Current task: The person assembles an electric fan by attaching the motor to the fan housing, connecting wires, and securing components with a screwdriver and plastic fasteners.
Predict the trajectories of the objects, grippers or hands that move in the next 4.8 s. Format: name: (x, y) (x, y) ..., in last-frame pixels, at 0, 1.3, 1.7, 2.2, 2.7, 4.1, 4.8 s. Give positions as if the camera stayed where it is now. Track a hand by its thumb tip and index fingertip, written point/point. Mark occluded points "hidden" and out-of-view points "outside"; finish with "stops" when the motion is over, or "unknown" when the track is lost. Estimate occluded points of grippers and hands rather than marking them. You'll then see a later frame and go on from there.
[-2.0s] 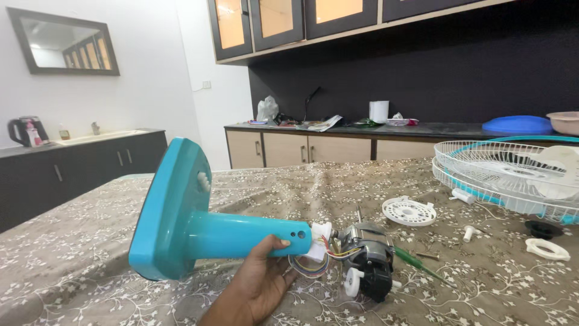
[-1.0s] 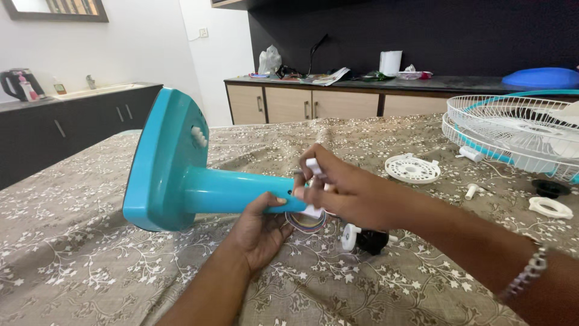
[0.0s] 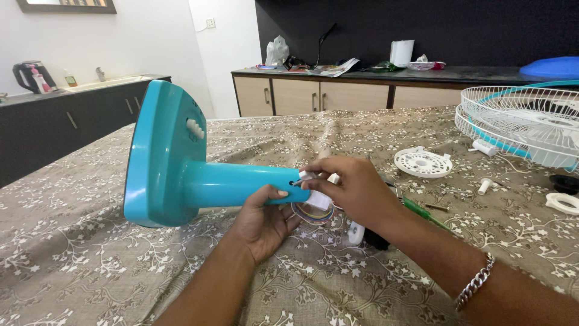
white plastic wing screw: (307, 176) (294, 182) (295, 182) (293, 181) (294, 181) (292, 183) (288, 181)
right hand: (310, 183)/(305, 172) (301, 195)/(321, 168) (310, 195)/(325, 181) (298, 201)/(302, 163) (297, 215)/(294, 165) (297, 204)/(304, 176) (283, 190)/(286, 171)

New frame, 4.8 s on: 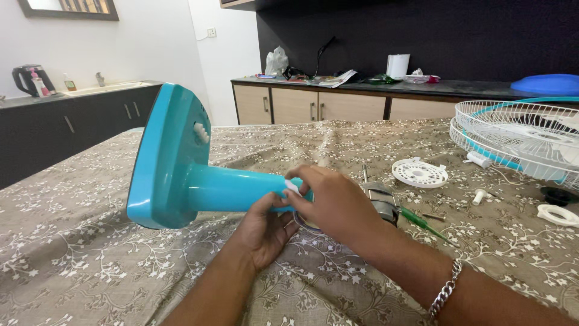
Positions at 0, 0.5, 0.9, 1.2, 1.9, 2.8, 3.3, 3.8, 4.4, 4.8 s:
turquoise fan base with stand: (196, 179) (196, 179) (195, 174) (195, 174) (199, 174) (202, 174) (205, 173) (211, 161) (207, 173) (208, 174)
white plastic wing screw: (292, 187) (293, 191) (294, 189) (294, 190) (300, 194) (301, 191) (301, 190) (307, 182) (306, 186) (308, 186)
left hand: (284, 198)/(293, 189) (286, 199)/(294, 191) (284, 199)/(299, 192) (284, 199)/(302, 193) (289, 203)/(300, 195) (290, 201)/(302, 196) (291, 200)/(307, 198) (295, 191)/(313, 190) (298, 195)/(313, 194) (298, 197)/(314, 193)
right hand: (287, 197)/(290, 178) (296, 185)/(310, 164) (334, 194)/(345, 192) (340, 185)/(354, 190) (355, 179)/(360, 188) (330, 218)/(334, 195) (335, 209)/(332, 200) (326, 211)/(340, 167) (328, 216)/(340, 188) (300, 197)/(326, 189)

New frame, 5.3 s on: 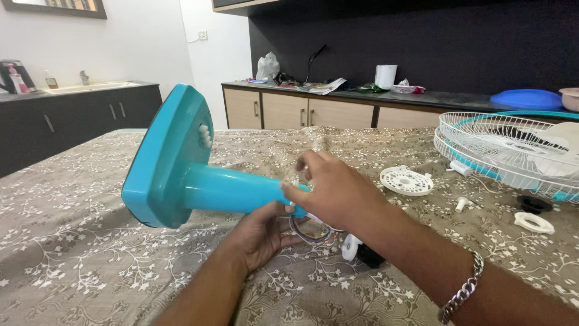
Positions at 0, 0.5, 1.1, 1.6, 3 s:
right hand: (292, 189)/(306, 173) (289, 199)/(291, 188) (295, 211)/(291, 197) (317, 220)/(328, 182) (292, 195)/(310, 184)

